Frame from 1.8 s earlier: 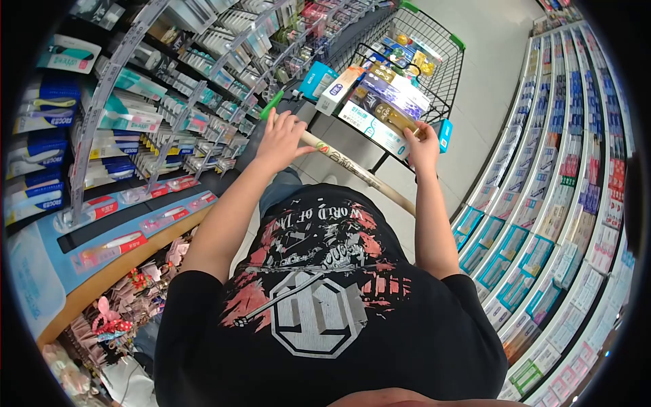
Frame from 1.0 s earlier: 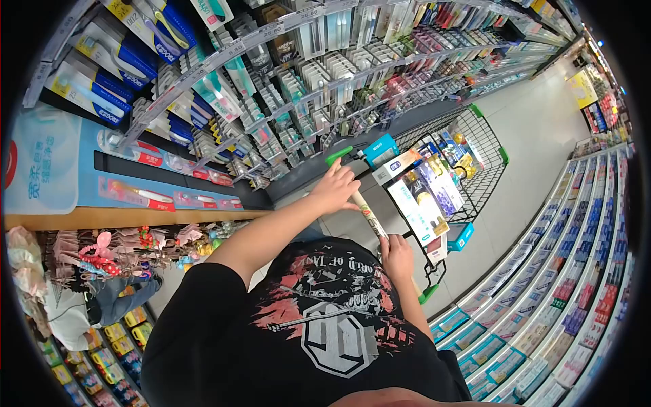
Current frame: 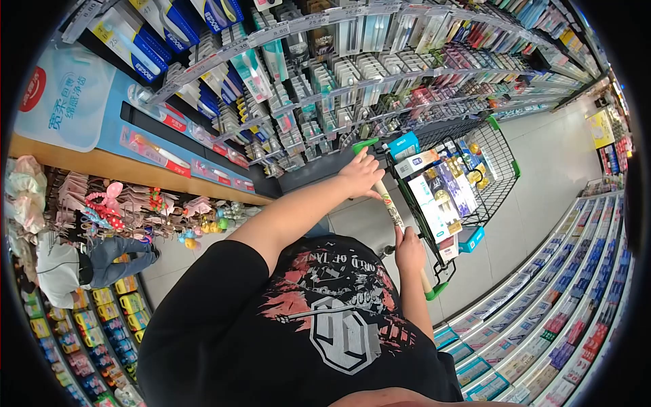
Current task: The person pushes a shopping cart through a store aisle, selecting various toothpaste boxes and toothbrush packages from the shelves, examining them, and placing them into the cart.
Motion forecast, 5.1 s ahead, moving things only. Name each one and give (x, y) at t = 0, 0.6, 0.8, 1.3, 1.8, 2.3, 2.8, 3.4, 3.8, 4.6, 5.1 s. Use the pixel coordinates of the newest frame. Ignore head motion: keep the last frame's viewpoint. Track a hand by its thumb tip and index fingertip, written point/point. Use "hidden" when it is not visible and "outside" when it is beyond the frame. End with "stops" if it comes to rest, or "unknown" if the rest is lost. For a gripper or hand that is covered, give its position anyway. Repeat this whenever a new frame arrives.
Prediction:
shopping cart with green trim: (444, 191) (451, 187) (453, 186) (466, 178) (483, 168) (491, 160) (489, 159) (492, 157) stops
light blue twin toothbrush pack: hidden hidden hidden hidden hidden hidden (372, 30) (368, 34) (380, 40) (388, 40) (451, 117)
left hand: (379, 199)/(376, 173) (384, 186)/(383, 161) (388, 182)/(388, 157) (412, 175)/(413, 152) (440, 168)/(438, 147) (454, 151)/(457, 139) (383, 45)/(371, 38) (373, 36)/(362, 36) (371, 44)/(368, 43) (380, 49)/(379, 49) (440, 105)/(435, 106)
right hand: (398, 228)/(407, 239) (401, 218)/(410, 228) (405, 212)/(413, 223) (430, 205)/(438, 216) (455, 194)/(461, 207) (467, 190)/(471, 199) (471, 186)/(470, 195) (473, 184)/(472, 195) (474, 184)/(473, 196) (474, 184)/(476, 196) (488, 137)/(480, 135)

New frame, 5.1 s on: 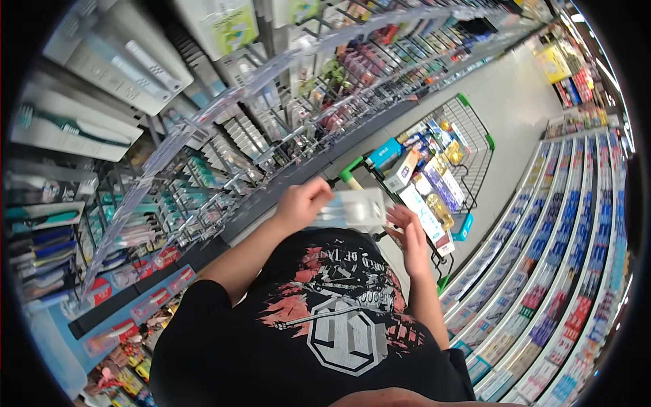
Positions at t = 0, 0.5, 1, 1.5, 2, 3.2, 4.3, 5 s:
shopping cart with green trim: (432, 175) (432, 175) (435, 178) (432, 176) (432, 176) (442, 174) (454, 166) (471, 154)
light blue twin toothbrush pack: (348, 210) (405, 239) (456, 222) (447, 201) (445, 188) (473, 219) (484, 213) (484, 213)
left hand: (330, 193)/(325, 192) (368, 219)/(354, 217) (387, 204)/(378, 197) (382, 198)/(363, 196) (385, 196)/(370, 194) (398, 186)/(384, 185) (416, 176)/(404, 175) (434, 161)/(423, 160)
right hand: (404, 222)/(398, 208) (442, 247)/(430, 240) (474, 243)/(469, 239) (465, 222)/(462, 219) (460, 209)/(461, 208) (472, 235)/(473, 230) (464, 235)/(463, 242) (480, 221)/(478, 228)

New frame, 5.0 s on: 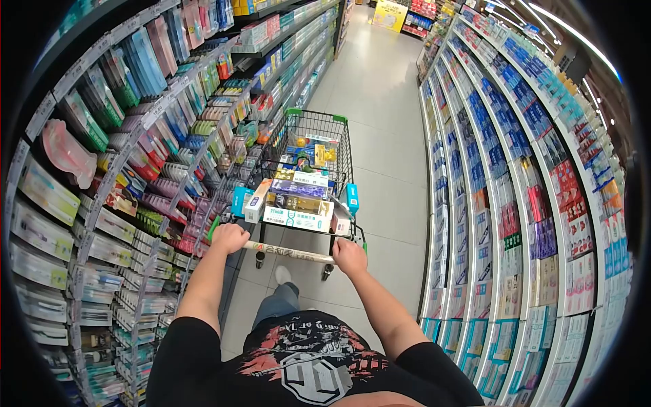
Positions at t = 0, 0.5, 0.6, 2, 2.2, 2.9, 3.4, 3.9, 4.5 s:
shopping cart with green trim: (303, 183) (305, 161) (308, 154) (330, 109) (333, 106) (347, 92) (351, 86) (351, 76) (351, 66)
left hand: (245, 234)/(241, 238) (259, 204)/(252, 210) (262, 197)/(256, 204) (301, 140)/(290, 150) (311, 137)/(297, 146) (331, 125)/(316, 128) (330, 116)/(320, 114) (332, 100)/(323, 98) (341, 86)/(333, 86)
right hand: (336, 242)/(342, 249) (344, 213)/(350, 220) (345, 207)/(351, 212) (368, 158)/(373, 164) (374, 153)/(379, 158) (384, 134)/(389, 139) (383, 120)/(388, 125) (381, 106)/(385, 111) (389, 94)/(392, 102)

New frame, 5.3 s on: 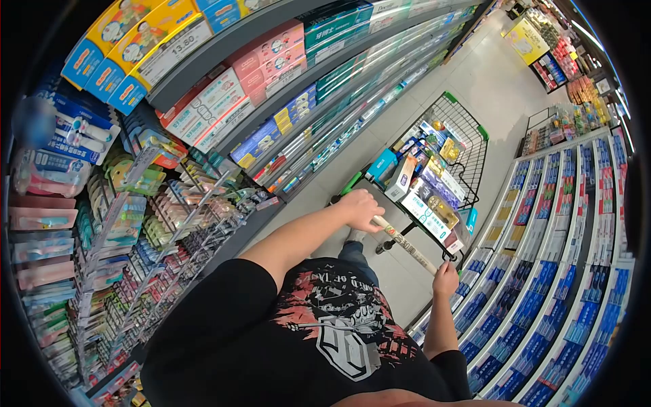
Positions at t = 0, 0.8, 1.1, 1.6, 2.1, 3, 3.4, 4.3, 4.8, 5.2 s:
shopping cart with green trim: (429, 178) (460, 154) (465, 154) (465, 150) (465, 153) (465, 157) (462, 156) (467, 150) (471, 142) (471, 142)
teal toothpaste box: (336, 15) (336, 15) (336, 15) (336, 15) (336, 15) (336, 15) (336, 15) (344, 9) (374, 21) (468, 161)
left hand: (378, 229)/(370, 215) (414, 192)/(409, 180) (406, 186)/(408, 167) (230, 97)/(212, 69) (220, 90)/(196, 80) (229, 87)/(197, 72) (258, 71)/(246, 45) (339, 34)/(334, 11) (367, 35)/(370, 13) (450, 180)/(451, 149)
right hand: (446, 261)/(444, 267) (454, 215)/(454, 214) (433, 206)/(436, 199) (427, 196)/(425, 184) (425, 199)/(425, 191) (422, 199)/(420, 195) (422, 200)/(420, 196) (433, 202)/(430, 191) (442, 195)/(438, 182) (474, 178)/(482, 139)

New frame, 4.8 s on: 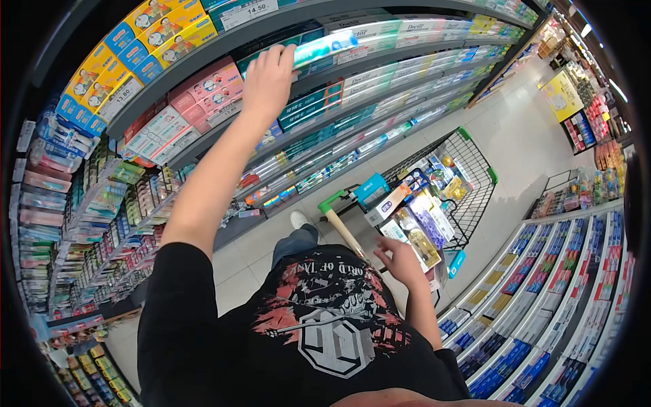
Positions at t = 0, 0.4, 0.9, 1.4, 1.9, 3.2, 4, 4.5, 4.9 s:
shopping cart with green trim: (419, 206) (419, 206) (419, 206) (419, 206) (419, 206) (437, 212) stops
teal toothpaste box: (303, 54) (371, 233) (347, 238) (353, 274) (336, 250) (409, 204) (399, 191) (398, 197) (430, 215)
left hand: (295, 71)/(294, 47) (343, 248)/(354, 212) (285, 183)/(332, 212) (269, 214)/(326, 250) (285, 190)/(312, 222) (333, 228)/(340, 205) (336, 232)/(344, 206) stops
right hand: (376, 255)/(378, 239) (380, 252)/(412, 205) (387, 227)/(394, 214) (391, 285)/(411, 260) (382, 255)/(393, 241) (408, 226)/(425, 212) (383, 208)/(399, 206) (423, 211)/(421, 203) (446, 241)/(453, 224)

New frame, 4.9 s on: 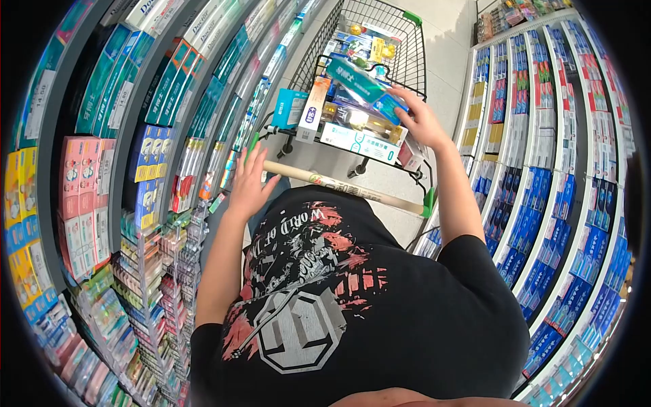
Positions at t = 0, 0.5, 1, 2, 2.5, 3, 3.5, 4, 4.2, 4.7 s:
shopping cart with green trim: (356, 92) (358, 93) (360, 80) (377, 40) (382, 25) (378, 16) (376, 14) (381, 6) stops
teal toothpaste box: (367, 90) (373, 80) (406, 20) stops
white Doctor toothpaste box: hidden hidden hidden outside outside outside outside outside outside (383, 18)
left hand: (276, 177)/(264, 149) (280, 175)/(267, 155) (290, 166)/(275, 150) (308, 87)/(295, 69) (303, 70)/(304, 41) outside (150, 9)/outside (220, 3)/outside outside outside
right hand: (396, 111)/(392, 89) (410, 100)/(408, 82) (350, 164)/(357, 166) (367, 90)/(377, 102) (375, 63)/(381, 75) (375, 53)/(384, 67) (376, 52)/(384, 66) outside outside (411, 17)/(417, 21)

